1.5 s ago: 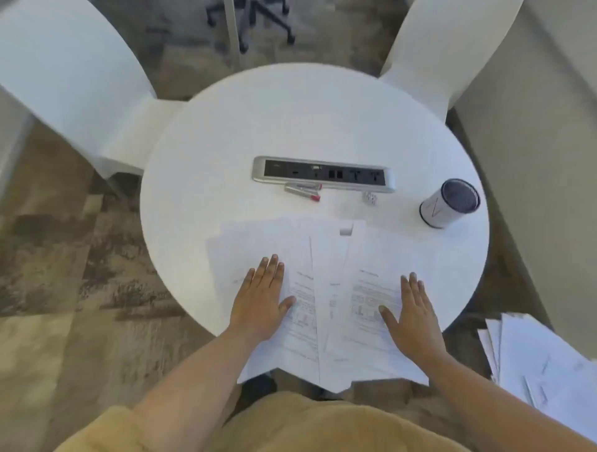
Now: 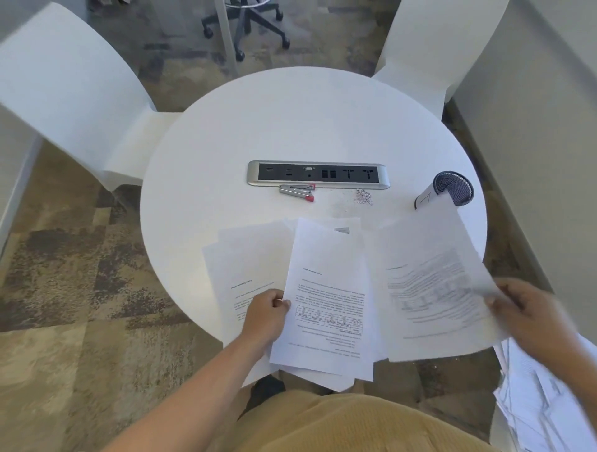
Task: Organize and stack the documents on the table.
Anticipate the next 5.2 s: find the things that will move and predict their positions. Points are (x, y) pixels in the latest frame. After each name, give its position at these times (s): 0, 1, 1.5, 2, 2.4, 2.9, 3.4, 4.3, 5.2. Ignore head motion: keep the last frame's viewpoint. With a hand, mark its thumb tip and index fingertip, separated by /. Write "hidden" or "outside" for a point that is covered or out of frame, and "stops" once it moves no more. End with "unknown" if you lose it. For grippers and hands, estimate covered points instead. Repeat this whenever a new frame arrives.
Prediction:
stack of printed documents: (434, 284) (337, 304) (338, 285) (368, 281) (336, 285) (356, 270) (436, 301) (421, 296) (482, 179)
printed paper sheet: (326, 298) (314, 269) (321, 211) (322, 267) (318, 231) hidden hidden hidden hidden
printed paper sheet: (322, 379) (322, 379) (322, 379) (322, 379) (322, 379) (322, 379) (316, 301) (309, 302) (312, 270)
left hand: (288, 298)/(293, 302) (319, 232)/(334, 229) (299, 242)/(301, 240) (330, 241)/(327, 254) (334, 233)/(337, 249) (326, 259)/(332, 250) (299, 326)/(260, 307) (305, 340)/(266, 315) (265, 218)/(275, 228)
right hand: (489, 301)/(475, 293) (361, 245)/(351, 252) (404, 233)/(391, 231) (373, 230)/(367, 230) (335, 221)/(331, 218) (399, 264)/(394, 255) (465, 307)/(465, 307) (449, 300)/(447, 295) (552, 171)/(532, 200)

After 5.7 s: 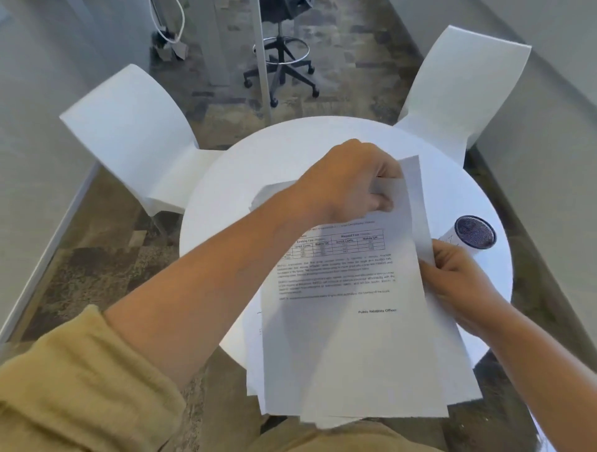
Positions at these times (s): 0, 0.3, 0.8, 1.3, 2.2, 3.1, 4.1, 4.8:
stack of printed documents: (359, 298) (368, 291) (455, 299) (455, 305) (451, 243) (370, 274) (411, 292) (357, 340)
printed paper sheet: (350, 303) (363, 291) hidden hidden hidden hidden hidden hidden
printed paper sheet: (269, 295) (269, 295) (293, 328) (299, 320) (320, 227) (368, 271) hidden hidden
small pile of printed sheets: (365, 271) (365, 271) (365, 271) (365, 271) (365, 271) (365, 271) (365, 271) (295, 296)
left hand: (386, 203)/(395, 194) (375, 214)/(377, 199) (279, 366)/(262, 390) (283, 390)/(258, 390) (267, 210)/(274, 216) (385, 179)/(379, 136) (324, 285)/(309, 271) (292, 314)/(273, 305)
right hand: (401, 257)/(389, 261) (392, 274)/(388, 270) (495, 311)/(488, 313) (498, 311)/(490, 311) (495, 245)/(483, 248) (397, 273)/(393, 270) (439, 295)/(439, 296) (383, 322)/(381, 320)

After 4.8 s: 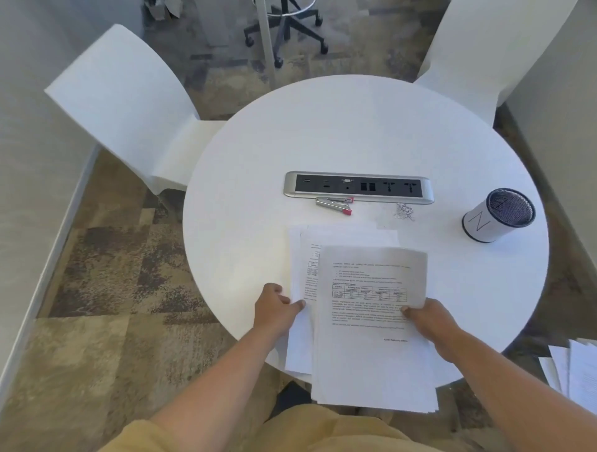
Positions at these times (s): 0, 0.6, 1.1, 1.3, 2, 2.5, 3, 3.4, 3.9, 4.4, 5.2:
stack of printed documents: (373, 326) (395, 314) (471, 288) (356, 276) (363, 298) (361, 305) (359, 325) (380, 252) (398, 256) (392, 265) (390, 271)
small pile of printed sheets: (306, 289) (307, 285) (317, 282) (346, 278) hidden hidden hidden hidden hidden hidden hidden
left hand: (304, 301)/(283, 291) (288, 283)/(284, 299) (274, 278)/(273, 266) (284, 264)/(289, 258) (327, 287)/(320, 282) (326, 303)/(322, 285) (328, 301)/(332, 284) (342, 256)/(345, 241) (358, 253)/(358, 238) (331, 232)/(350, 237) (341, 260)/(353, 249)
right hand: (402, 308)/(399, 305) (430, 307)/(424, 306) (503, 284)/(501, 295) (462, 276)/(459, 282) (430, 265)/(414, 276) (435, 276)/(414, 281) (400, 305)/(390, 303) (417, 268)/(415, 258) (425, 263)/(431, 251) (443, 261)/(472, 213) (418, 275)/(422, 264)

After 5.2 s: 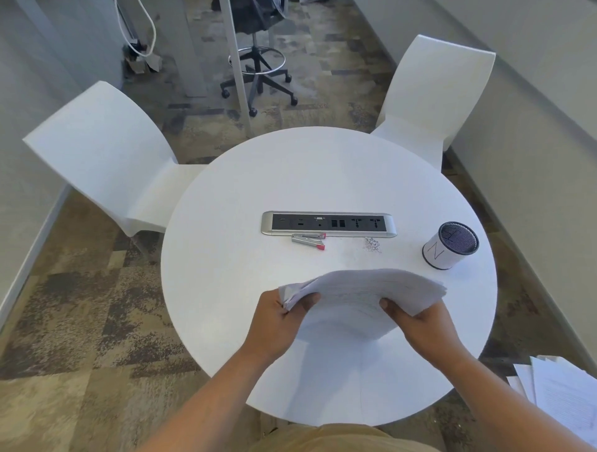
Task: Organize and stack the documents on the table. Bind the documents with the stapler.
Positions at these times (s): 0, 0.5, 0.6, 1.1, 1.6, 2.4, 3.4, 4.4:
stack of printed documents: (359, 298) (352, 291) (355, 294) (335, 294) (325, 300) (330, 320) (280, 332) (260, 299)
left hand: (316, 291)/(325, 281) (307, 280)/(330, 273) (306, 286)/(337, 273) (265, 264)/(261, 255) (266, 298)/(274, 294) (265, 296)/(271, 286) (299, 261)/(303, 258) (264, 239)/(269, 247)
right hand: (384, 301)/(386, 290) (396, 272)/(430, 214) (378, 280)/(376, 231) (399, 297)/(391, 293) (382, 306)/(379, 296) (403, 279)/(397, 268) (318, 266)/(311, 272) (303, 235)/(311, 224)

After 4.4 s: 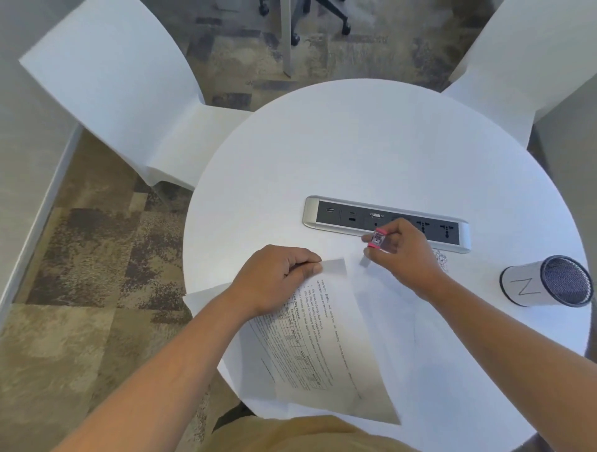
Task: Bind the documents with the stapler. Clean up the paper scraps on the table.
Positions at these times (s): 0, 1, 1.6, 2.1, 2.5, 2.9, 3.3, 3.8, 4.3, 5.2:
stack of printed documents: (308, 345) (334, 365) (339, 375) (330, 354) (305, 328) (304, 335) (341, 341) (420, 336) (431, 397) (460, 389)
small silver and pink stapler: (375, 245) (407, 309) (396, 298) (385, 279) (374, 251) (374, 245) (370, 249) stops
left hand: (319, 262)/(323, 270) (363, 279)/(361, 287) (369, 284)/(365, 292) (348, 266)/(346, 278) (325, 263)/(324, 269) (315, 265)/(318, 271) (332, 286)/(351, 279) (356, 320)/(402, 315) (383, 360)/(419, 362) (387, 367)/(441, 375)
right hand: (365, 251)/(376, 237) (384, 319)/(376, 292) (374, 304)/(371, 288) (366, 293)/(372, 265) (386, 267)/(383, 246) (386, 259)/(390, 234) (418, 275)/(418, 279) (432, 353)/(431, 378) (468, 414)/(447, 420) (476, 388)/(465, 409)

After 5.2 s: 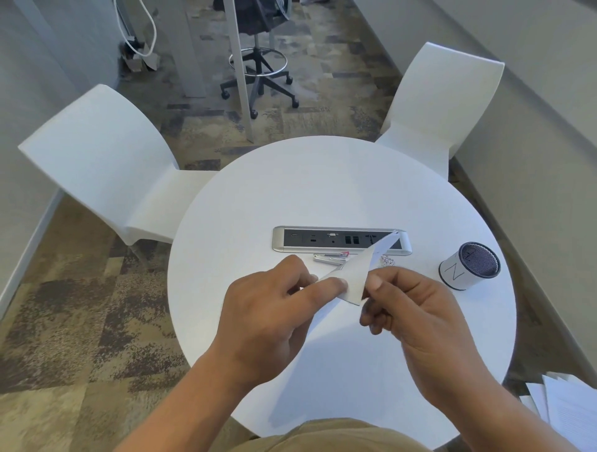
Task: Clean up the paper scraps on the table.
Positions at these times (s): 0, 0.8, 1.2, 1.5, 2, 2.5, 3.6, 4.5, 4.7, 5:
stack of printed documents: (353, 280) (333, 349) (335, 259) (339, 263) (336, 260) (306, 291) (250, 284) (240, 284) stops
left hand: (312, 278)/(340, 273) (337, 299)/(350, 284) (309, 270)/(327, 257) (309, 270)/(314, 264) (304, 267)/(313, 263) (267, 230)/(255, 222) (224, 314)/(208, 283) (297, 300)/(287, 268) (332, 291)/(314, 268) (338, 292)/(316, 271)
right hand: (362, 280)/(357, 290) (359, 272)/(356, 287) (345, 277)/(352, 297) (346, 280)/(350, 294) (349, 278)/(346, 286) (355, 301)/(343, 294) (281, 308)/(287, 281) (352, 323)/(348, 315) (394, 314)/(391, 303) (400, 280)/(401, 268)

